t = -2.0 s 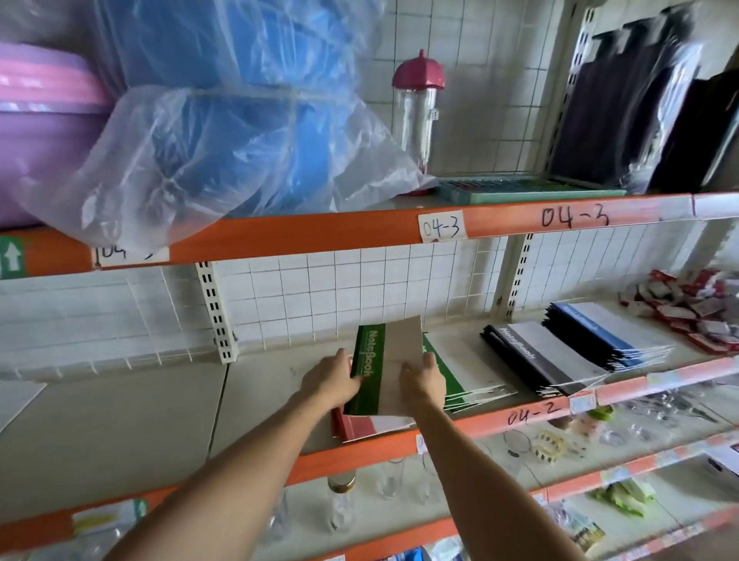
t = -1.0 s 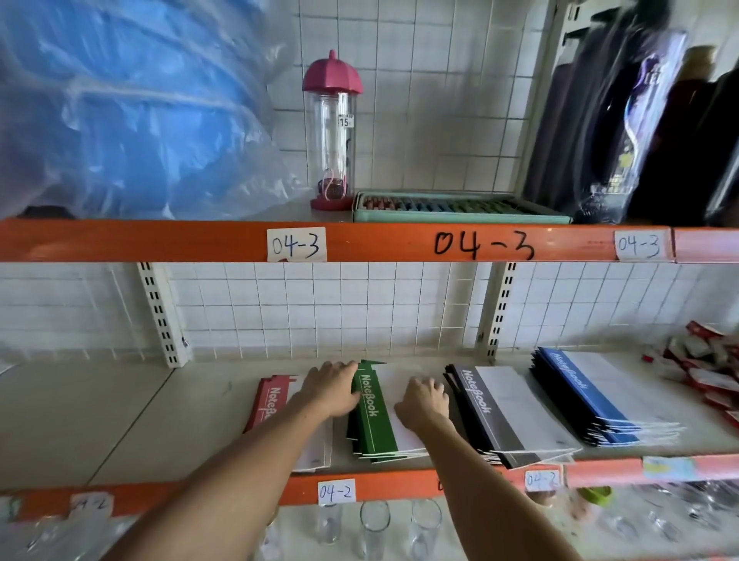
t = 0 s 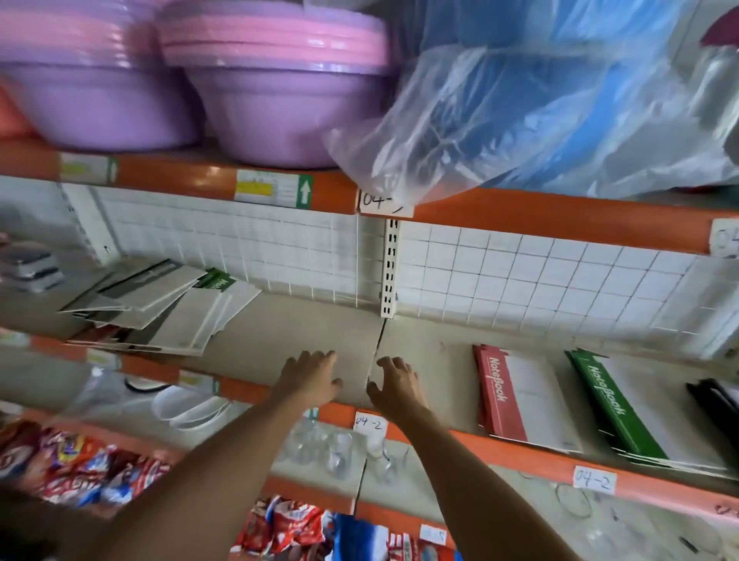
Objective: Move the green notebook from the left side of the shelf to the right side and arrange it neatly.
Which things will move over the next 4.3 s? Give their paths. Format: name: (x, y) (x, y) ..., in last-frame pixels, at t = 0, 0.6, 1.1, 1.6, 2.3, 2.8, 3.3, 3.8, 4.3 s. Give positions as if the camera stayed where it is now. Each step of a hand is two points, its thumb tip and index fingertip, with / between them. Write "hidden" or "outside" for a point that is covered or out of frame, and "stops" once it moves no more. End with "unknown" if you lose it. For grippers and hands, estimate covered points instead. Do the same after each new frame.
green and white notebook: (231, 294) (231, 294) (231, 294) (280, 318) (277, 320) (279, 322) (276, 329) (302, 336) (370, 345)
black-gray and white notebook: (185, 320) (185, 320) (191, 315) (210, 316) (213, 318) (222, 317) (231, 326) (248, 332) (311, 338)
left hand: (342, 378)/(331, 359) (243, 338)/(235, 321) (200, 313)/(197, 305) (228, 315)/(224, 297) (231, 328)/(206, 292) (205, 313)/(216, 292) (208, 325)/(216, 316) (232, 320)/(243, 308) (292, 332)/(293, 319)
right hand: (369, 385)/(378, 365) (266, 345)/(279, 329) (228, 328)/(225, 307) (270, 327)/(290, 321) (257, 331)/(291, 334) (259, 334)/(290, 339) (266, 342)/(281, 342) (309, 347)/(313, 338) (387, 372)/(389, 352)

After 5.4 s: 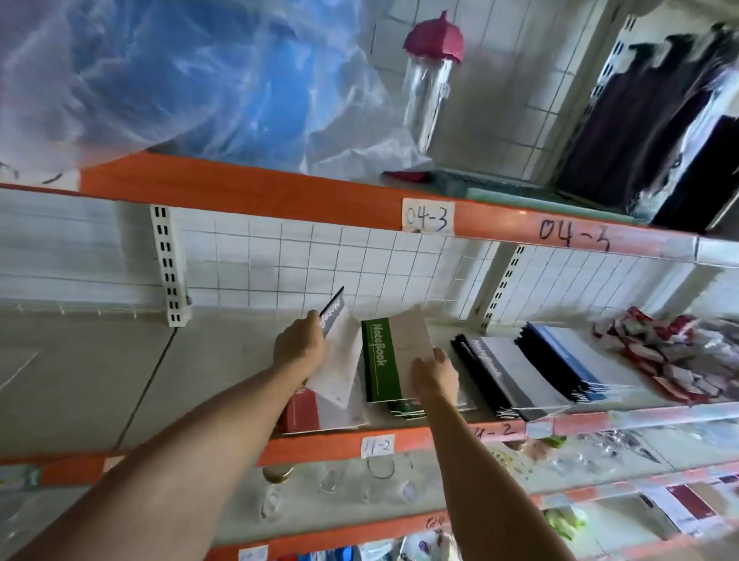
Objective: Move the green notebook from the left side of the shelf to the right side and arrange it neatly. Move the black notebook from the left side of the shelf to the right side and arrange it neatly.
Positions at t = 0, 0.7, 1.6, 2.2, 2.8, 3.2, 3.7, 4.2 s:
green and white notebook: (398, 356) (408, 369) (406, 358) stops
black-gray and white notebook: (337, 350) (345, 345) (475, 360) (474, 371) (506, 363) stops
left hand: (316, 337)/(314, 323) (344, 334)/(338, 323) (464, 353)/(463, 329) (491, 357)/(477, 339) (370, 383)/(353, 360) (233, 419)/(211, 401) (55, 396)/(33, 379) outside
right hand: (419, 369)/(421, 359) (422, 359)/(425, 357) (538, 361)/(539, 351) (530, 366)/(529, 347) (399, 385)/(401, 364) (260, 430)/(269, 395) (102, 403)/(124, 375) outside

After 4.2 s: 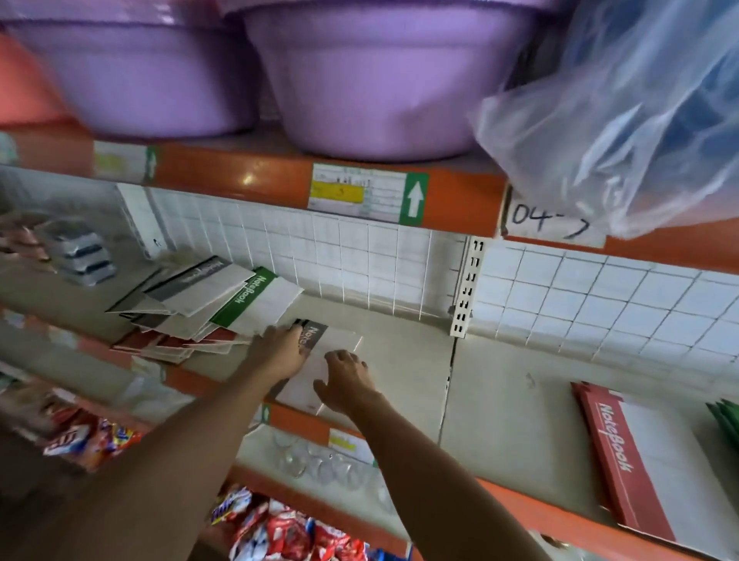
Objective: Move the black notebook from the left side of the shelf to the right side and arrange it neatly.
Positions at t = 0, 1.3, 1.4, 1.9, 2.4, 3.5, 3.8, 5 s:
black-gray and white notebook: (314, 362) (386, 364) (382, 365) (370, 367) (380, 366) (619, 431) (678, 450) outside
black-gray and white notebook: hidden (307, 355) (305, 352) (300, 321) (301, 326) (551, 405) (640, 431) outside
left hand: (308, 346)/(299, 331) (318, 338)/(289, 340) (319, 339)/(294, 343) (312, 335)/(300, 337) (305, 337)/(295, 340) (541, 357)/(533, 362) (609, 380)/(596, 376) outside
right hand: (317, 382)/(328, 358) (345, 366)/(378, 362) (338, 368)/(380, 360) (321, 365)/(389, 379) (376, 373)/(383, 377) (673, 478)/(684, 474) outside outside

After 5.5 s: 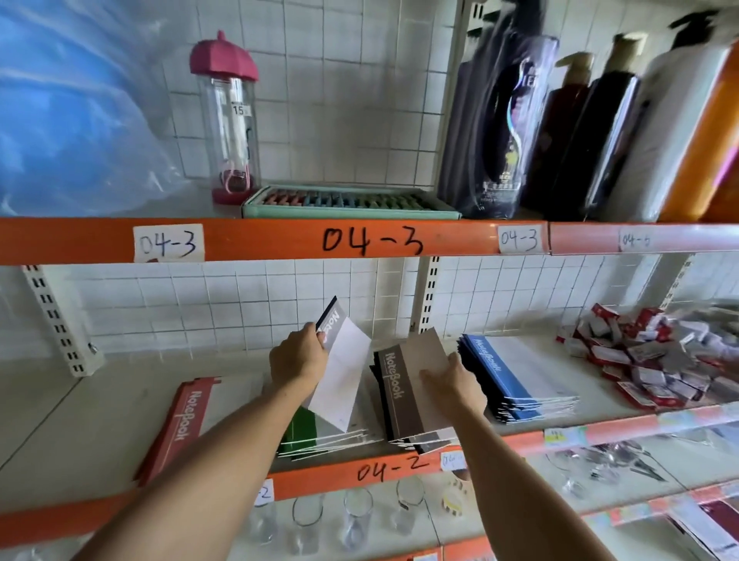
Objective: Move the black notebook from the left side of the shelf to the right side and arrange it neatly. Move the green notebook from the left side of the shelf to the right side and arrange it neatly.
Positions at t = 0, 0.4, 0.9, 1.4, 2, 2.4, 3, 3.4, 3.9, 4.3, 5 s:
black-gray and white notebook: (339, 364) (357, 355) (421, 384) (433, 391) (406, 386) stops
left hand: (319, 329)/(311, 335) (337, 317)/(327, 328) (395, 378)/(384, 371) (358, 370)/(357, 354) (85, 423)/(80, 398) outside outside outside outside outside outside
right hand: (424, 372)/(444, 371) (431, 386)/(451, 374) (440, 380)/(455, 368) (390, 380)/(407, 359) (115, 432)/(151, 389) outside outside outside outside outside outside

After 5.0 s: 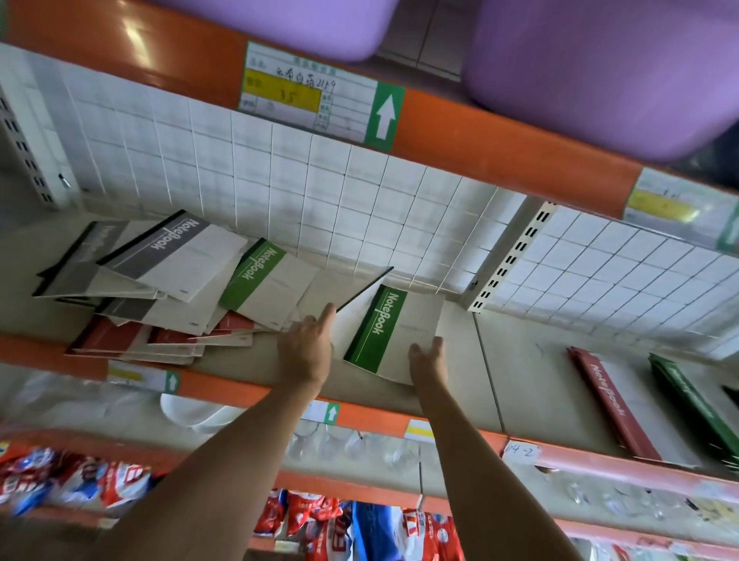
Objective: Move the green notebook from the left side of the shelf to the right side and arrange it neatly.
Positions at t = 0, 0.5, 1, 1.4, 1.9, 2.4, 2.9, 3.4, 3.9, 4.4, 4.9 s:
green and white notebook: (395, 333) (451, 358) (641, 428) (719, 440) outside outside (730, 415) (730, 432) hidden hidden hidden
green and white notebook: (356, 315) (405, 322) (538, 354) (600, 371) (631, 369) (638, 362) (626, 346) (654, 366) (657, 393) (678, 388) (678, 388)
left hand: (309, 347)/(321, 324) (374, 331)/(369, 321) (546, 380)/(533, 371) (619, 396)/(601, 389) (648, 376)/(629, 375) (664, 368)/(648, 367) (673, 360)/(657, 357) (712, 382)/(699, 372) (713, 414)/(687, 409) (677, 389)/(660, 356) (522, 375)/(501, 336)
right hand: (414, 350)/(420, 346) (474, 379)/(478, 366) (679, 477)/(683, 449) outside outside outside outside outside outside (709, 408)/(703, 381) (554, 395)/(553, 363)

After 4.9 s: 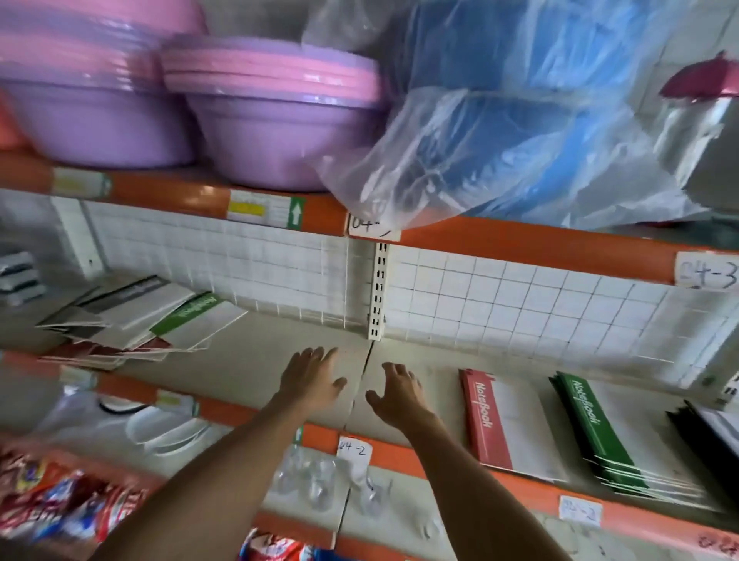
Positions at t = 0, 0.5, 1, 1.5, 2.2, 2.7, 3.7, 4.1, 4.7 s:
green and white notebook: (199, 320) (199, 320) (199, 320) (250, 347) (268, 363) (276, 355) (321, 359) (422, 398) (535, 438)
black-gray and white notebook: (136, 301) (136, 301) (136, 301) (157, 314) (202, 336) (209, 331) (254, 342) (350, 367) (465, 403)
left hand: (345, 375)/(337, 344) (227, 358)/(221, 338) (164, 330)/(164, 314) (174, 364)/(169, 356) (209, 351)/(192, 334) (210, 352)/(182, 337) (229, 347)/(230, 335) (319, 367)/(323, 354) (447, 377)/(436, 381)
right hand: (368, 391)/(385, 367) (241, 375)/(261, 355) (174, 345)/(190, 330) (223, 372)/(242, 365) (243, 364)/(274, 370) (246, 356)/(277, 364) (294, 376)/(309, 367) (408, 437)/(430, 418) (545, 478)/(562, 469)

